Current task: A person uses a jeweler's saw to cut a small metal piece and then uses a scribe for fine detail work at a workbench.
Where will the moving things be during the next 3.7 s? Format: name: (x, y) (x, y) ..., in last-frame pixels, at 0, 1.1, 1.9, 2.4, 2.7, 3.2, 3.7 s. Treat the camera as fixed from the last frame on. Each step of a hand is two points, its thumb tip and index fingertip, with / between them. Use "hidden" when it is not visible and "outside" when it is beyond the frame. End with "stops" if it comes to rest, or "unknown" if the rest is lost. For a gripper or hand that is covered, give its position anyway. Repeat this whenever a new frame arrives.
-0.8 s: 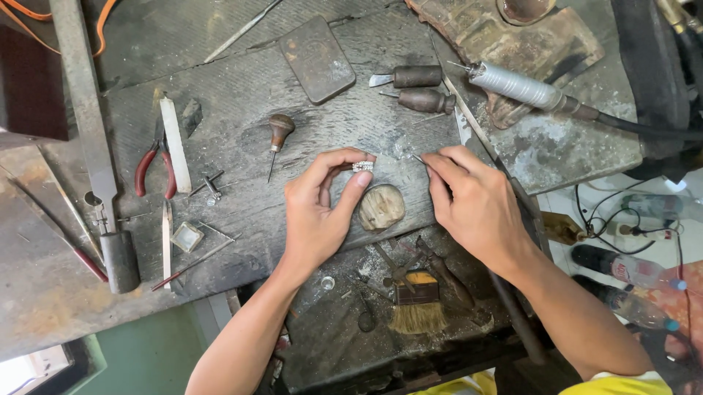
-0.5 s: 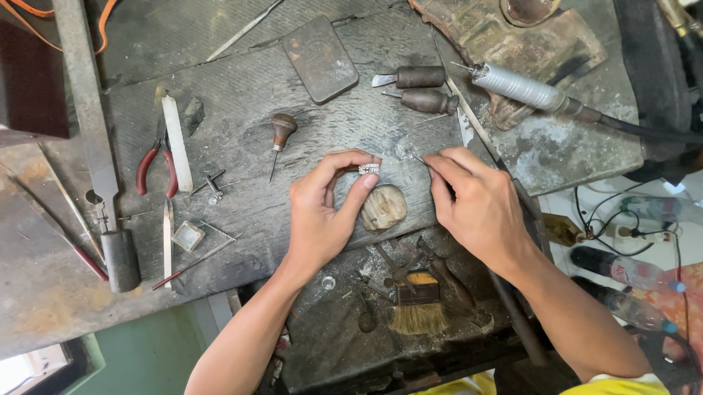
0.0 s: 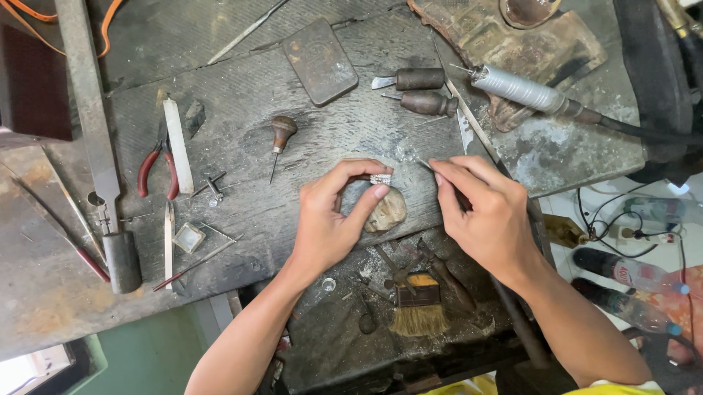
small silver ring: (380, 179) (399, 194) stops
thin metal scribe tool: (424, 165) (414, 198) hidden hidden hidden (427, 182) (445, 133)
left hand: (386, 185)/(383, 169) (402, 202)/(405, 186) (406, 202)/(408, 190) (406, 203)/(408, 191) (404, 202)/(406, 193) (401, 202)/(407, 189) (397, 198)/(409, 183)
right hand: (441, 172)/(429, 166) (434, 210)/(418, 201) (434, 211)/(412, 200) (434, 211)/(410, 198) (435, 215)/(411, 202) (439, 188)/(427, 173) (450, 154)/(448, 150)

